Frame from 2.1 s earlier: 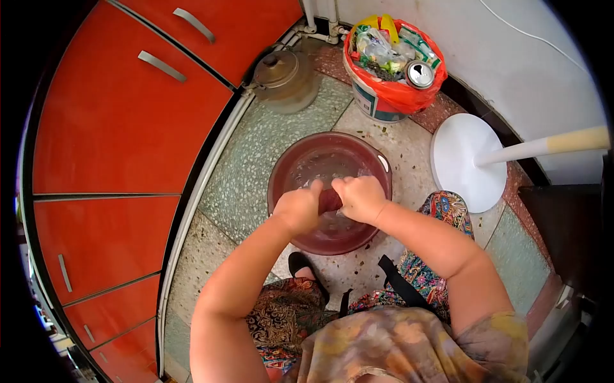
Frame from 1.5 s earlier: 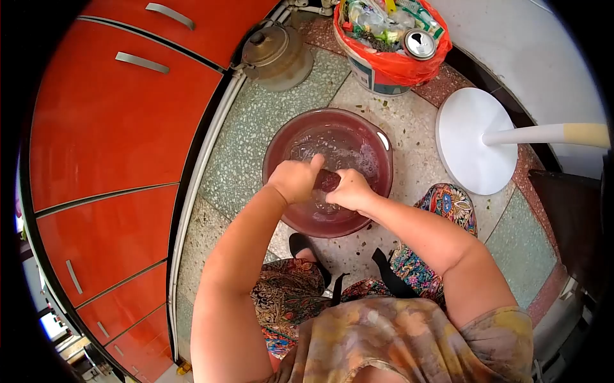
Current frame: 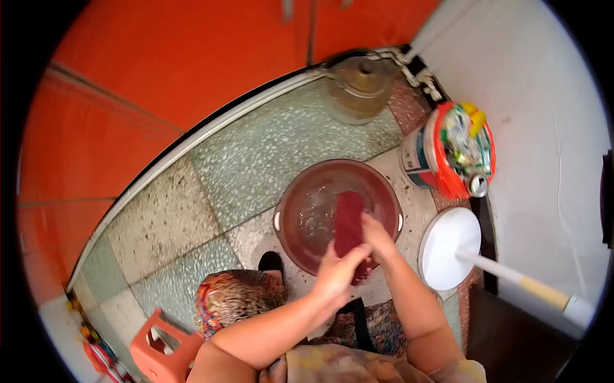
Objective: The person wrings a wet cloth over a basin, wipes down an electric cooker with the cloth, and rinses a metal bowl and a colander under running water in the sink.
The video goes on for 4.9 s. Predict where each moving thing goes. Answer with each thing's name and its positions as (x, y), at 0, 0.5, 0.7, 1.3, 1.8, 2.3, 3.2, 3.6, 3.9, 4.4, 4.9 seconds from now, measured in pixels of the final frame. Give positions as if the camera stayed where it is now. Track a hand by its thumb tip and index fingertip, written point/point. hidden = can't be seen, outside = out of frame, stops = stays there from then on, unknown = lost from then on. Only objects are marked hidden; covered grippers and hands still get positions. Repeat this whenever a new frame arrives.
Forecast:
dark red cloth: (350, 230) (373, 316) outside hidden hidden hidden hidden hidden hidden hidden hidden
left hand: (363, 247)/(356, 242) (374, 351)/(354, 315) outside unknown
right hand: (360, 221)/(354, 213) (370, 308)/(374, 294) outside/(309, 378) unknown

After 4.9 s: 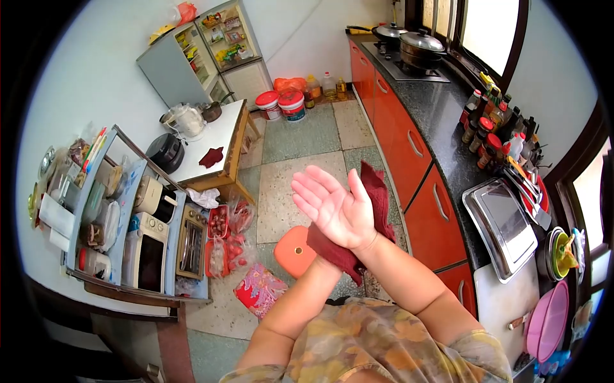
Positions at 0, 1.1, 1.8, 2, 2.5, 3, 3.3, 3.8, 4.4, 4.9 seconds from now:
dark red cloth: (357, 230) (316, 210) (336, 222) (352, 237) (373, 218) (347, 221) (350, 224) (351, 211) (368, 215) (365, 210)
left hand: (322, 202)/(335, 188) (318, 198)/(325, 204) (333, 218)/(342, 204) (349, 234)/(356, 214) (295, 186)/(310, 183) (321, 162)/(348, 145) (355, 159)/(371, 155) (363, 130)/(363, 128) (329, 169)/(369, 160) (316, 210)/(335, 208)
right hand: (356, 168)/(312, 165) (312, 250)/(308, 209) (357, 222)/(349, 216) (350, 220)/(340, 215) (350, 210)/(339, 203) (359, 186)/(344, 173) (359, 186)/(343, 180) (345, 180)/(330, 181) (374, 185)/(349, 175) (353, 194)/(339, 198)

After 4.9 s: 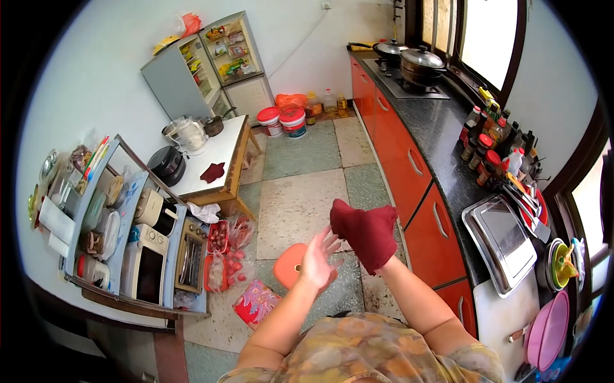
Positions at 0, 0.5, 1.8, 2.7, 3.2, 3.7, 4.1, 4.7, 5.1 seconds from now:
dark red cloth: (366, 232) (347, 255) (349, 256) (305, 253) (310, 214) (340, 147) (299, 120) (249, 117) (227, 120)
left hand: (318, 232)/(336, 229) (323, 231)/(337, 229) (344, 275)/(347, 269) (280, 272)/(285, 270) (294, 217)/(307, 220) (318, 143)/(322, 144) (280, 116)/(283, 117) (235, 120)/(236, 123) (213, 127)/(214, 128)
right hand: (355, 217)/(341, 221) (332, 247)/(326, 239) (332, 275)/(325, 249) (293, 259)/(289, 250) (303, 226)/(297, 210) (342, 143)/(333, 145) (325, 108)/(316, 113) (265, 112)/(262, 109) (238, 111)/(237, 112)

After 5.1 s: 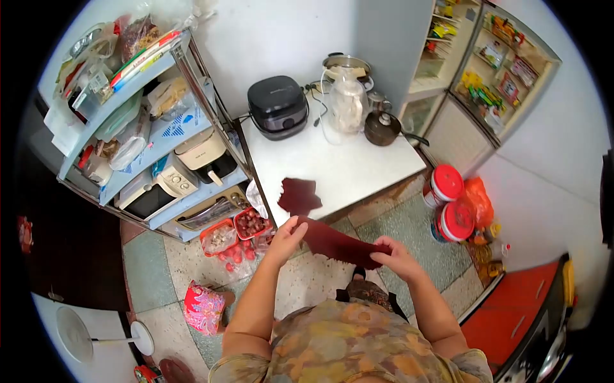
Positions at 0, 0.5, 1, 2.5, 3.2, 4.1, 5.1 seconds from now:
dark red cloth: (341, 245) (352, 172) (313, 84) (277, 86) (264, 89) (283, 86) (288, 87)
left hand: (306, 225)/(311, 222) (325, 156)/(318, 150) (279, 146)/(274, 146) (267, 117)/(258, 120) (253, 116)/(257, 119) (274, 99)/(254, 95) (276, 99)/(256, 94)
right hand: (373, 255)/(373, 250) (374, 169)/(360, 173) (325, 75)/(317, 73) (272, 88)/(268, 82) (256, 90)/(253, 85) (277, 79)/(280, 76) (278, 77)/(280, 82)

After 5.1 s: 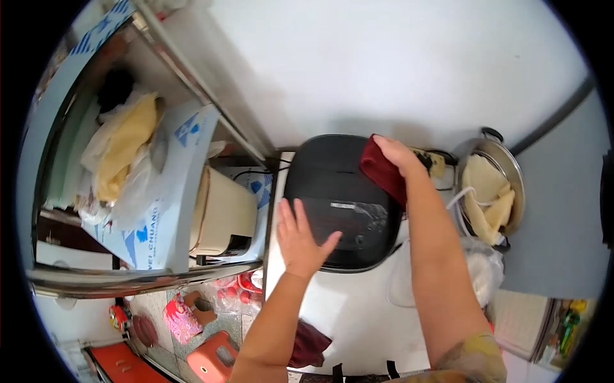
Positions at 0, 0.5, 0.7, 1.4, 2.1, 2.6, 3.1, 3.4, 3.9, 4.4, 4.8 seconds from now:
dark red cloth: (383, 170) (343, 153) (320, 157) (306, 213) (366, 334) (370, 360) (382, 360) (385, 353) (381, 316) (380, 256) (376, 240)
black electric cooker: (342, 201) (342, 201) (342, 201) (342, 201) (342, 201) (348, 207) (341, 218) (321, 243) (310, 261) stops
left hand: (335, 233)/(297, 201) (333, 233)/(281, 203) (333, 235)/(279, 205) (269, 267)/(252, 247) (321, 281)/(305, 270) (325, 270)/(321, 270) (305, 276)/(303, 275) (272, 293)/(273, 293) (252, 308)/(251, 305) (296, 269)/(285, 244) (295, 271)/(283, 244)
right hand: (374, 138)/(373, 144) (309, 138)/(315, 138) (280, 174)/(285, 172) (285, 249)/(283, 242) (397, 318)/(382, 314) (392, 349)/(374, 350) (401, 351)/(382, 352) (403, 346)/(385, 345) (396, 319)/(381, 309) (389, 265)/(381, 248) (386, 232)/(371, 228)

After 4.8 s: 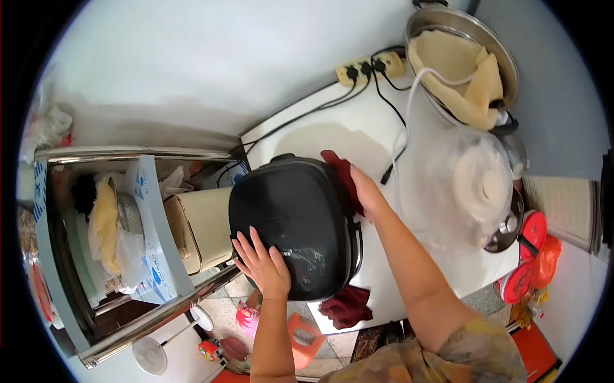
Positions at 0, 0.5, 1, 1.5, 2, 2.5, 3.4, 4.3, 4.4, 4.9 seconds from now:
dark red cloth: (344, 180) (316, 157) (313, 152) (293, 155) (265, 163) (290, 153) (365, 256) (364, 234) (363, 243) (334, 322)
right hand: (349, 167)/(335, 169) (300, 143)/(293, 156) (298, 145)/(297, 159) (287, 153)/(285, 160) (261, 153)/(266, 160) (278, 139)/(284, 155) (377, 238)/(363, 240) (365, 246)/(369, 232) (363, 255)/(369, 241) (339, 315)/(331, 314)

